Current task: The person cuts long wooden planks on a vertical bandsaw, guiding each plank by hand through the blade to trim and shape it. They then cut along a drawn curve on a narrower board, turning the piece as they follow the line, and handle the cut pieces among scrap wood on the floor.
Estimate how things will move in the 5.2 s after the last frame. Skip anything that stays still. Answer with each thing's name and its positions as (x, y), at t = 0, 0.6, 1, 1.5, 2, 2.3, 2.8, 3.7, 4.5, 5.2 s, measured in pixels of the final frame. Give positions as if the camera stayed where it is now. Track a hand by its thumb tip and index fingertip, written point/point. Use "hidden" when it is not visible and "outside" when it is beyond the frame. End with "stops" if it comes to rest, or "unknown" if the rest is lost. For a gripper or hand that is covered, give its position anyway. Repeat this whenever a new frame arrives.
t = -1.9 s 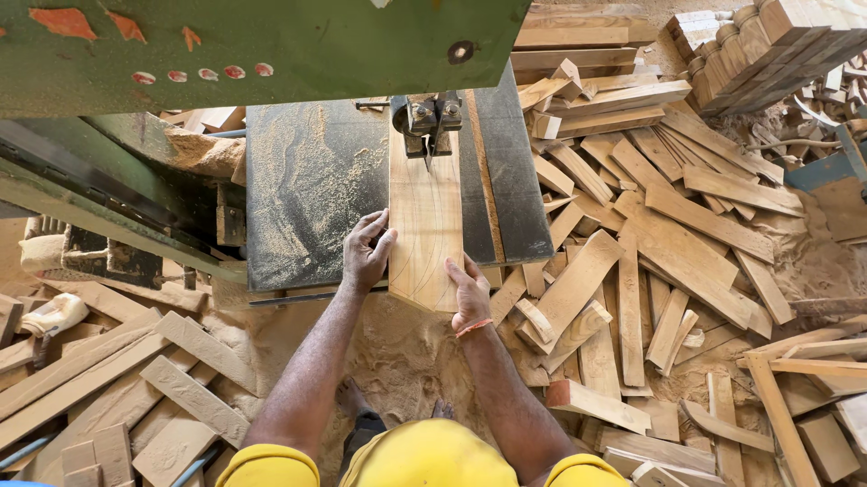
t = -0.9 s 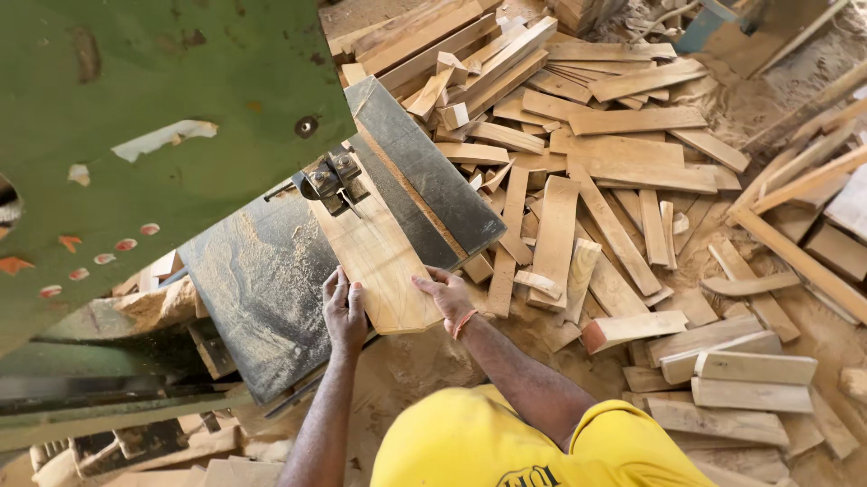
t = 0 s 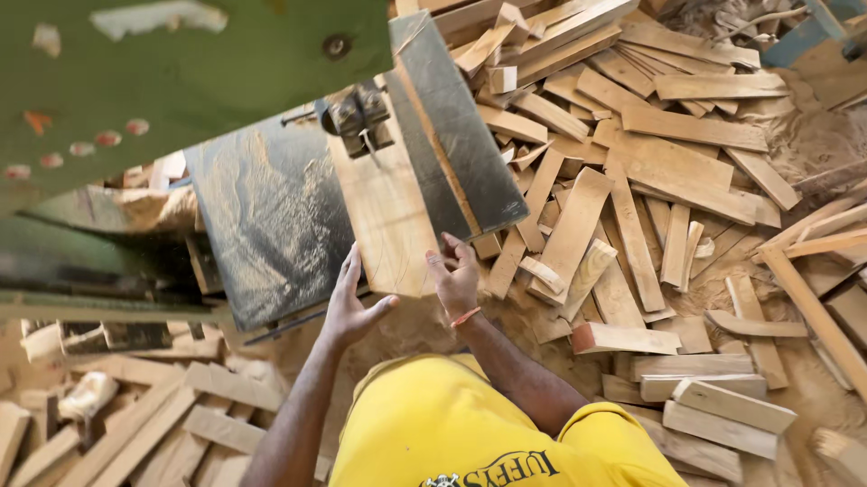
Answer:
left hand: (395, 299)/(355, 245) (402, 295)/(361, 247) (403, 298)/(361, 249) (403, 289)/(361, 242) (402, 284)/(361, 238) (399, 280)/(358, 234) (399, 275)/(359, 231) (397, 267)/(355, 226) stops
right hand: (430, 253)/(443, 236) (442, 260)/(440, 238) (442, 256)/(441, 236) (440, 249)/(441, 229) (439, 245)/(439, 225) (436, 241)/(438, 221) (436, 234)/(437, 215) (432, 227)/(433, 208) stops

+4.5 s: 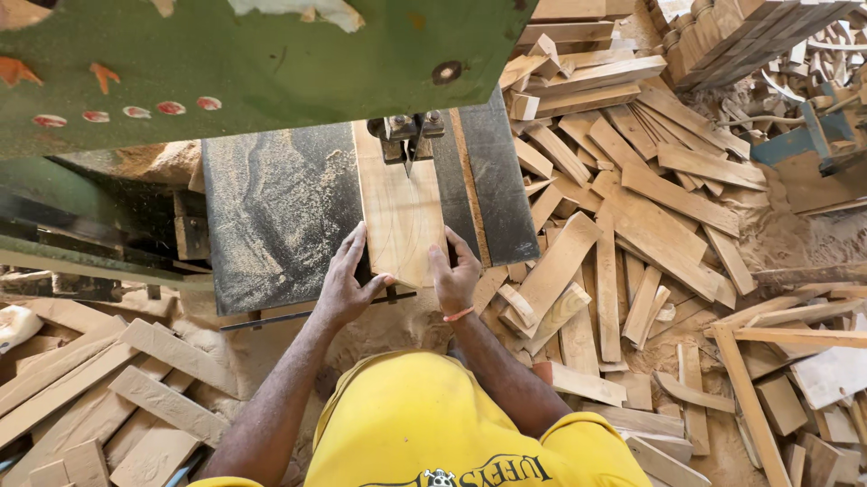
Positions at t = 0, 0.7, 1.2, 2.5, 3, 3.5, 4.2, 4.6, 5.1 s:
left hand: (395, 278)/(358, 225) (395, 277)/(360, 225) (396, 272)/(361, 220) (398, 259)/(360, 211) (398, 253)/(360, 208) (400, 248)/(360, 205) (391, 249)/(363, 207) (394, 246)/(361, 208) (398, 248)/(363, 211)
right hand: (436, 247)/(441, 230) (438, 243)/(443, 228) (440, 237)/(443, 221) (439, 221)/(439, 208) (438, 213)/(439, 200) (438, 202)/(439, 188) stops

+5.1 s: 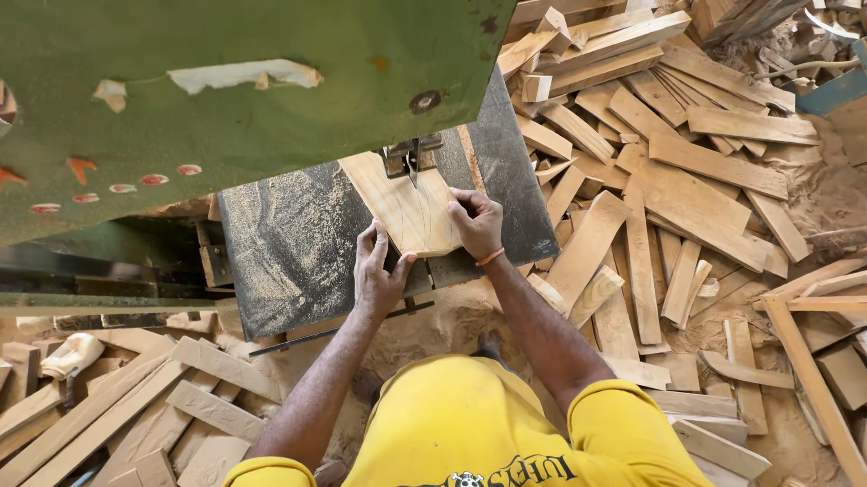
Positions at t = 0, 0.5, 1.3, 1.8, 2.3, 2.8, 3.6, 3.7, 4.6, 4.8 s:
pale wooden board with drawn curves: (406, 204) (406, 203) (405, 197) (404, 195) (404, 194) (405, 198) (408, 188) (407, 186) stops
left hand: (415, 253)/(377, 220) (416, 249)/(377, 218) (416, 240)/(375, 211) (415, 234)/(374, 207) (416, 227)/(371, 202) (407, 229)/(373, 207) (408, 215)/(372, 195) (408, 215)/(373, 195) (407, 199)/(369, 182) (408, 196)/(368, 179)
right hand: (450, 199)/(448, 187) (449, 190)/(445, 178) (443, 175)/(438, 167) (439, 167)/(434, 158) (434, 160)/(429, 151) (434, 162)/(430, 154) (429, 145)/(426, 149) (428, 143)/(425, 149) (430, 133)/(423, 140) (432, 137)/(421, 141)

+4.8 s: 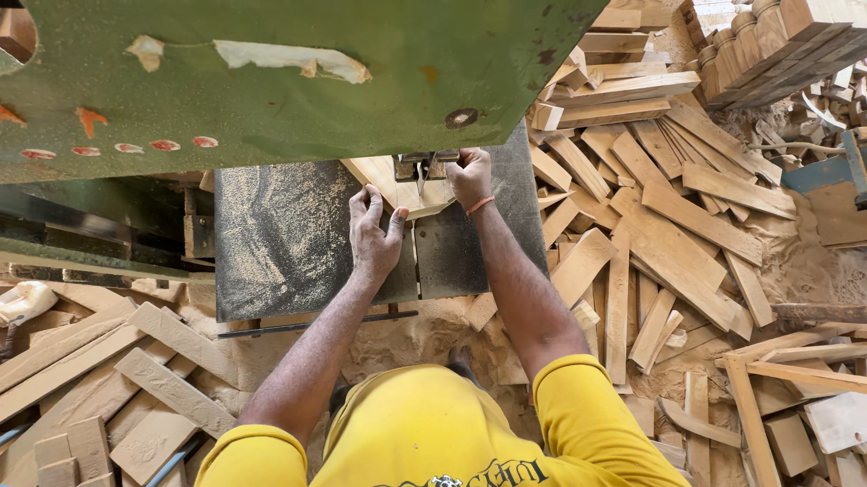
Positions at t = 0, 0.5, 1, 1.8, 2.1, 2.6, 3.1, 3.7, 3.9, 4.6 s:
pale wooden board with drawn curves: (406, 188) (406, 190) (401, 183) (423, 152) (483, 156) (504, 189) (495, 216) (504, 233) (495, 224) (480, 316)
wide curved wooden piece: hidden hidden hidden hidden (357, 138) (301, 212) (239, 153) (244, 186) (239, 186) (234, 228)
left hand: (407, 204)/(370, 180) (410, 199)/(371, 174) (408, 182)/(366, 159) (400, 93)/(325, 81) (389, 124)/(316, 84) (348, 276)/(299, 233) (284, 184)/(232, 132) (300, 238)/(253, 186) (286, 264)/(240, 216) (413, 286)/(384, 254)
right hand: (442, 151)/(431, 153) (435, 141)/(431, 130) (440, 131)/(445, 140) (427, 128)/(437, 109) (475, 150)/(488, 113) (517, 252)/(546, 220) (501, 294)/(528, 282) (537, 347)/(536, 321) (518, 343)/(516, 324) (563, 458)/(550, 428)

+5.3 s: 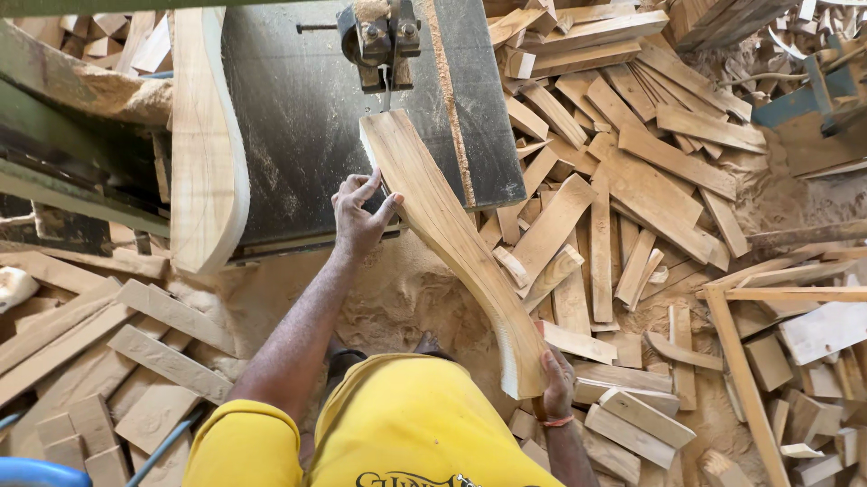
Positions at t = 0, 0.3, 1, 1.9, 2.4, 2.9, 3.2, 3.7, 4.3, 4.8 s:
pale wooden board with drawn curves: (452, 243) (456, 239) (457, 236) (460, 226) (457, 224) (452, 220) (448, 217) (445, 210) (441, 203) (443, 197)
left hand: (403, 200)/(379, 170) (402, 195)/(379, 168) (404, 195)/(378, 168) (400, 179)/(373, 153) (398, 177)/(371, 151) (394, 173)/(367, 148) (391, 169)/(364, 145) (388, 163)/(363, 140) (386, 153)/(364, 130) (387, 141)/(367, 119)
right hand: (548, 353)/(535, 333) (552, 342)/(539, 326) (556, 339)/(543, 323) (551, 329)/(541, 316) (547, 322)/(538, 312) (541, 318)/(531, 307) (537, 315)/(529, 303) (532, 312)/(524, 301) (526, 308)/(519, 296) (518, 306)/(512, 295)

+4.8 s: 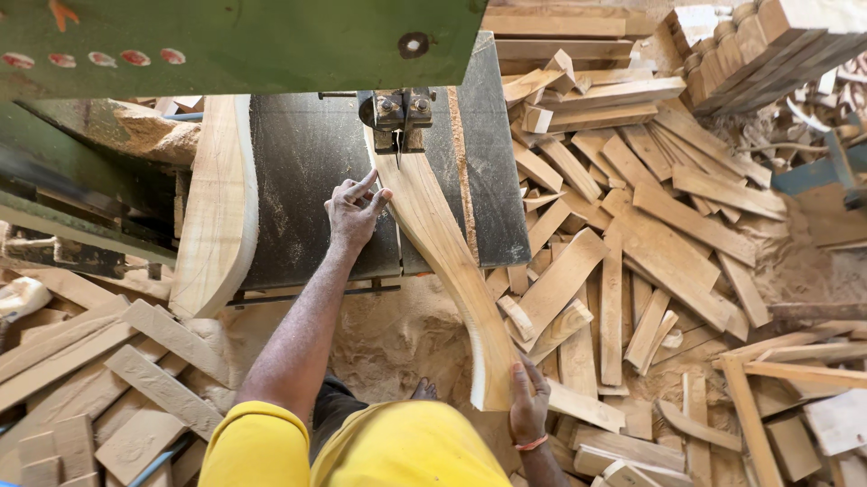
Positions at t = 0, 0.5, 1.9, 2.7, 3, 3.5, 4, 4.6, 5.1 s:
pale wooden board with drawn curves: (448, 250) (448, 245) (437, 236) (433, 234) (436, 235) (432, 230) (431, 228) (428, 226) (424, 223)
left hand: (396, 194)/(379, 171) (414, 213)/(383, 175) (411, 201)/(384, 215) (423, 251)/(390, 248) (427, 253)/(389, 252) (423, 246)/(386, 249) (423, 236)/(388, 244) (426, 244)/(387, 246) (423, 235)/(387, 244)
right hand: (518, 369)/(513, 356) (501, 367)/(499, 342) (480, 351)/(482, 328) (467, 353)/(471, 325) (465, 348)/(471, 322) (458, 342)/(468, 316) (453, 334)/(463, 310) (443, 327)/(456, 300) (433, 320)/(446, 293)

